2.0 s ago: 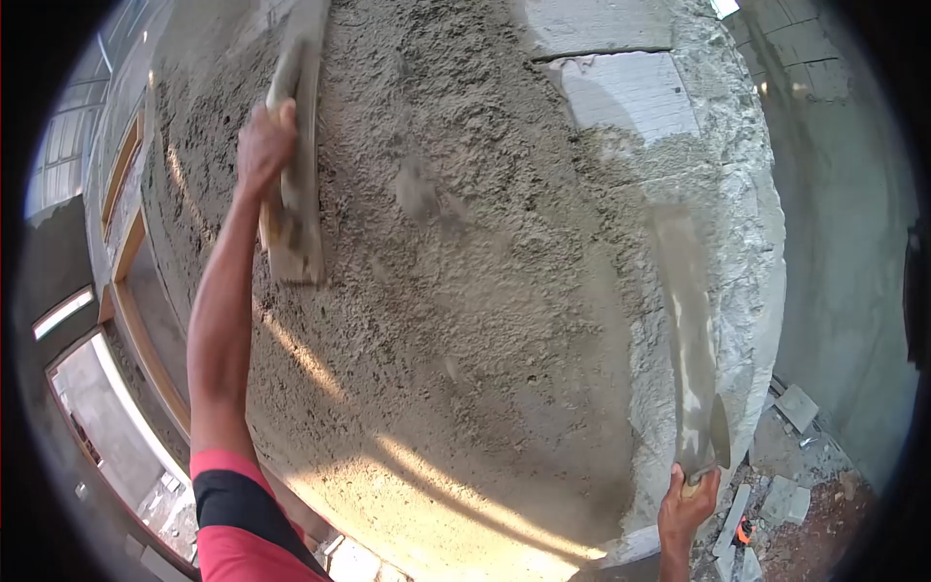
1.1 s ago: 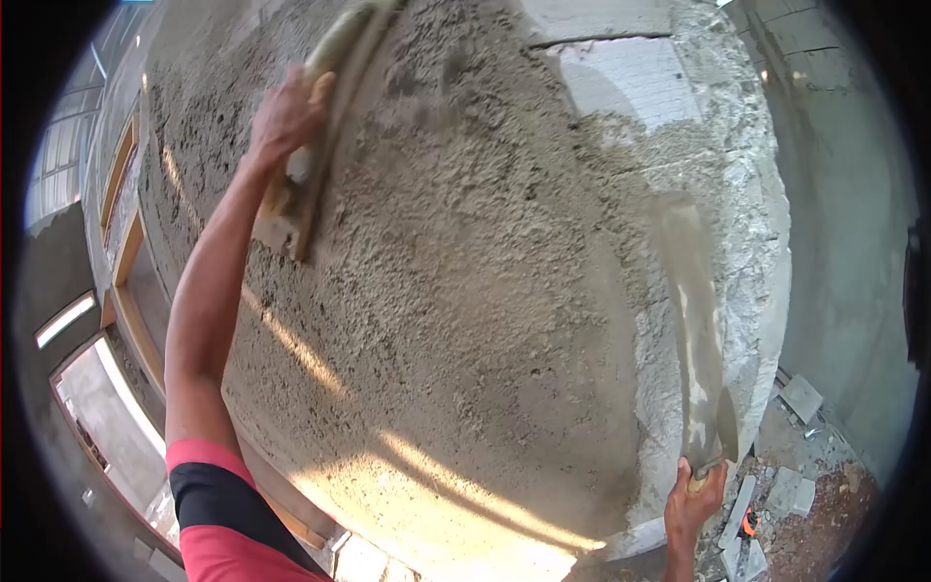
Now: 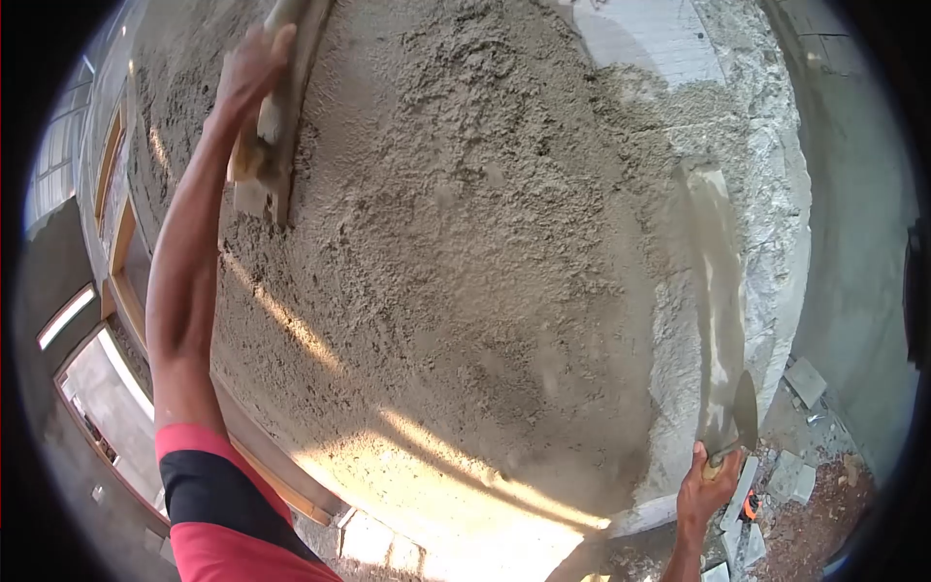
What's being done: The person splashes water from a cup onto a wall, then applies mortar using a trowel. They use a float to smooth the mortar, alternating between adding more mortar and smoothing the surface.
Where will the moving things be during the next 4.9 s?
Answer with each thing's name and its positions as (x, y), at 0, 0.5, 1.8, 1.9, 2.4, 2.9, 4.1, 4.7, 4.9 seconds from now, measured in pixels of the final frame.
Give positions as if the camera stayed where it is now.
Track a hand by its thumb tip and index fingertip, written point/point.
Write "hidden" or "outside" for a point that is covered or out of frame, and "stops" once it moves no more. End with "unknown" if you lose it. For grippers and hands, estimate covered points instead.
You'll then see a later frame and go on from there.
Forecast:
long wooden plastering float: (284, 90) (296, 135) (527, 280) (541, 325) (474, 243) (426, 371) (547, 293) (594, 272) (576, 215)
steel trowel with wooden handle: (739, 426) (740, 425) (746, 423) (746, 421) (786, 395) hidden (792, 378) stops
left hand: (299, 36)/(281, 39) (308, 76)/(290, 81) (518, 320)/(492, 304) (516, 372)/(493, 352) (476, 239)/(443, 237) (482, 264)/(453, 219) (538, 361)/(510, 344) (596, 338)/(566, 326) (590, 279)/(551, 269)
right hand: (706, 449)/(721, 439) (704, 446)/(720, 435) (703, 442)/(722, 434) (707, 442)/(726, 434) (750, 421)/(764, 422) (749, 440)/(754, 442) (754, 415)/(764, 402) stops

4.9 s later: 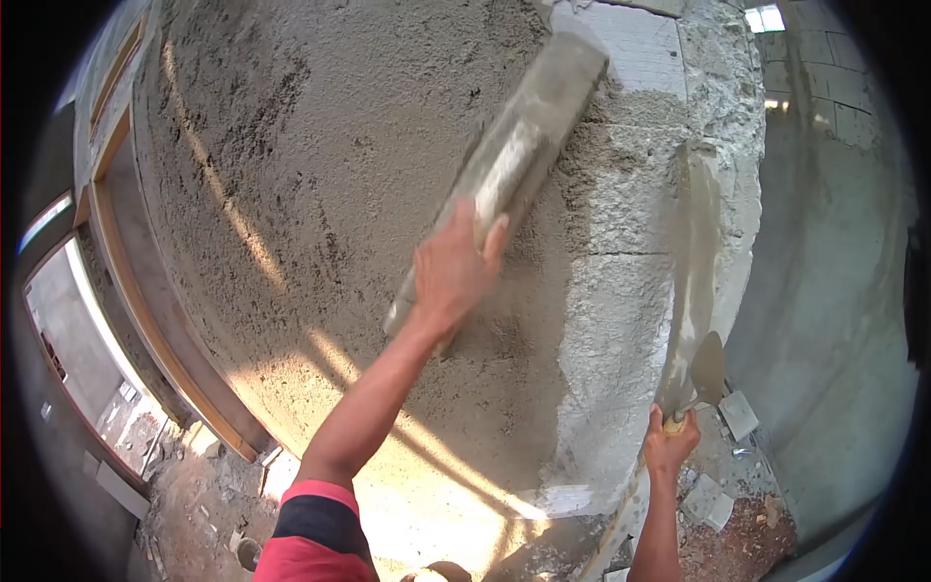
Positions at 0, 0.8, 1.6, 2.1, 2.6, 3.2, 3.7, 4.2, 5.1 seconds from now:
long wooden plastering float: (503, 178) (477, 127) (298, 159) (362, 234) (431, 235) (340, 250) (458, 221) (460, 100) (359, 70)
steel trowel with wooden handle: (703, 381) (700, 380) (722, 378) stops
left hand: (503, 233)/(474, 220) (470, 155)/(442, 141) (287, 132)/(283, 151) (372, 247)/(357, 257) (438, 283)/(415, 284) (317, 226)/(319, 240) (457, 269)/(431, 268) (454, 110)/(425, 114) (360, 32)/(336, 47)
right hand: (659, 409)/(673, 402) (660, 413)/(676, 402) (680, 402)/(692, 392) stops

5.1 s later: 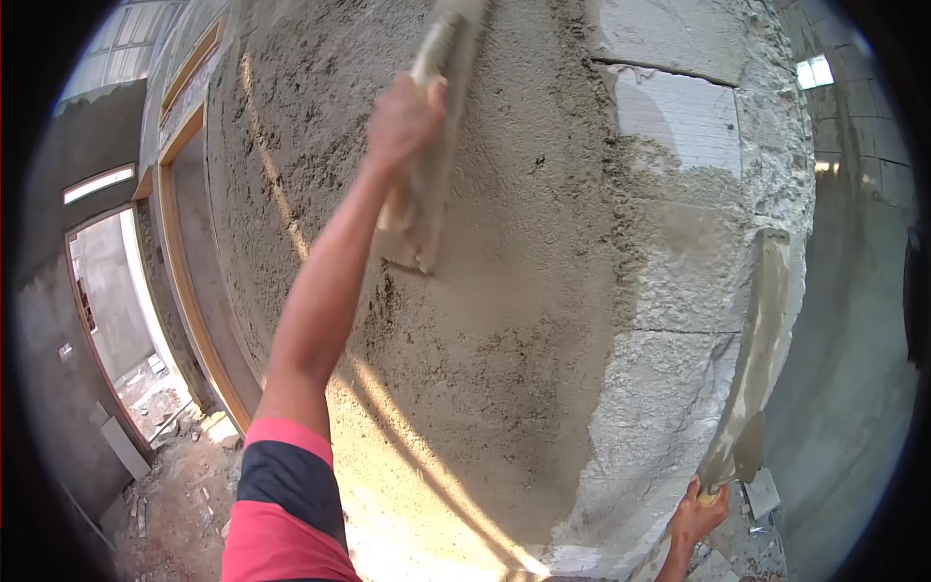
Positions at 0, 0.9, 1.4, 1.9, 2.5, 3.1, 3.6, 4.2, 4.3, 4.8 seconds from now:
long wooden plastering float: (433, 124) (320, 232) (501, 252) (409, 317) (401, 554) (264, 492) (294, 511) (300, 581) (298, 580) (310, 554)
steel trowel with wooden handle: (742, 458) (739, 463) (741, 462) (742, 460) outside (363, 516) (347, 559) (404, 579) (392, 580) outside
left hand: (437, 86)/(413, 96) (310, 201)/(309, 215) (479, 293)/(455, 291) (420, 327)/(413, 335) (382, 549)/(391, 561) (288, 527)/(302, 531) (293, 539)/(308, 544) outside outside (301, 576)/outside
right hand: (700, 481)/(714, 478) (701, 479)/(718, 471) (698, 478)/(712, 473) (697, 474)/(711, 472) outside (352, 541)/(356, 547) outside outside outside outside

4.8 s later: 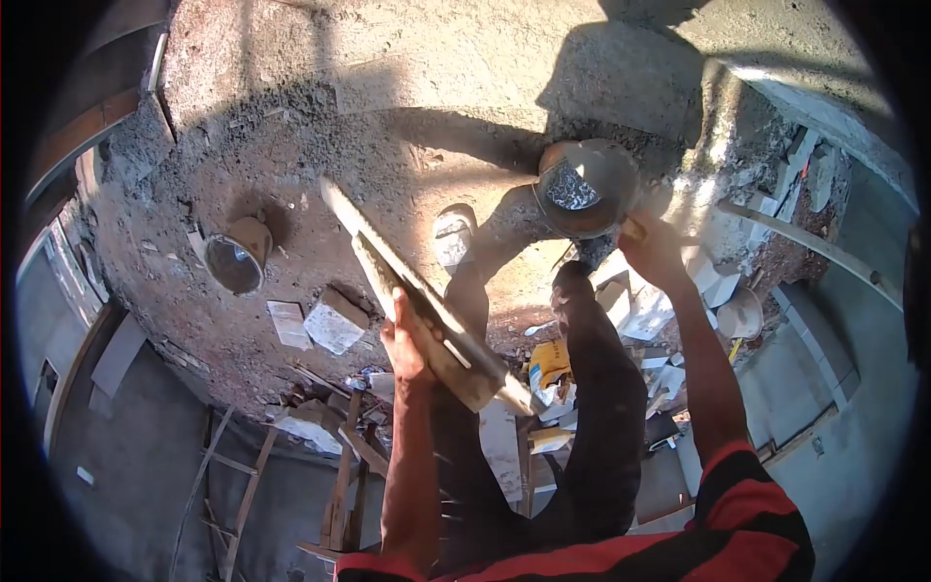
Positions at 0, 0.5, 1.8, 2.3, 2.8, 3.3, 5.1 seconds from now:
long wooden plastering float: (429, 303) (451, 122) (362, 116) stops
steel trowel with wooden handle: (617, 196) (590, 178) (654, 346) hidden hidden hidden hidden
mortar bucket: (585, 188) (585, 188) (629, 364) outside (719, 458) hidden (774, 581)
left hand: (396, 292)/(416, 302) (429, 145)/(408, 144) (584, 403)/(562, 380) outside (515, 568)/(489, 544) unknown
right hand: (622, 233)/(624, 216) (613, 214)/(614, 205) (658, 381)/(666, 359) outside unknown

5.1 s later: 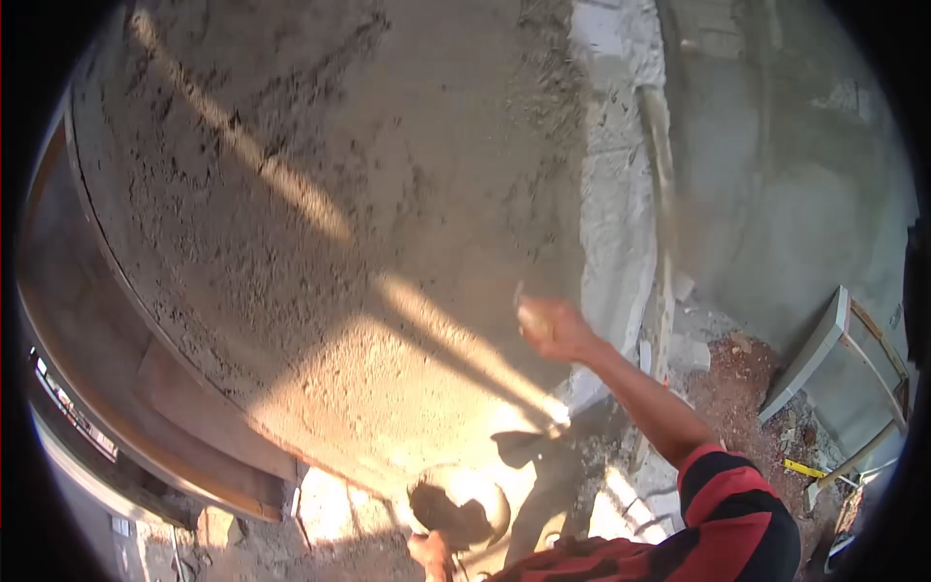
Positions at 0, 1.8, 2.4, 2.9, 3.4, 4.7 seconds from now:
steel trowel with wooden handle: (527, 306) hidden (456, 508) (357, 555) outside (181, 294)
mortar bucket: (458, 509) hidden (454, 534) (348, 566) (294, 578) (290, 563)

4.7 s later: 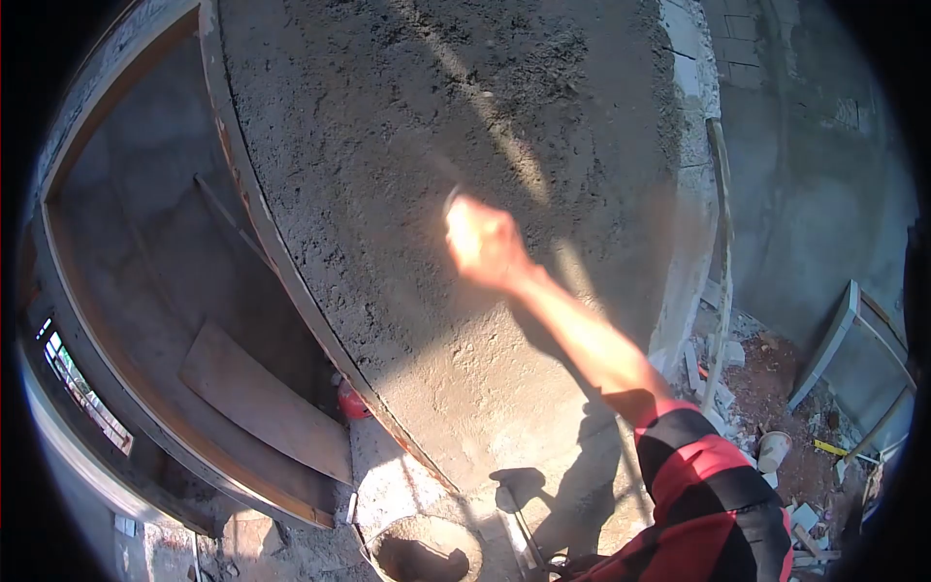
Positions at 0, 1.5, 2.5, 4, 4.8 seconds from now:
steel trowel with wooden handle: (452, 204) (766, 155) (465, 545) (449, 491) (524, 463)
mortar bucket: (425, 553) (429, 549) (448, 539) (436, 545) (499, 511)
left hand: (412, 577)/outside (399, 574)/(402, 573) (423, 568)/(419, 547) (417, 569)/(411, 560) (471, 534)/(472, 528)
right hand: (455, 236)/(452, 217) (700, 168)/(719, 178) (477, 561)/(482, 563) (462, 510)/(457, 502) (547, 483)/(537, 486)

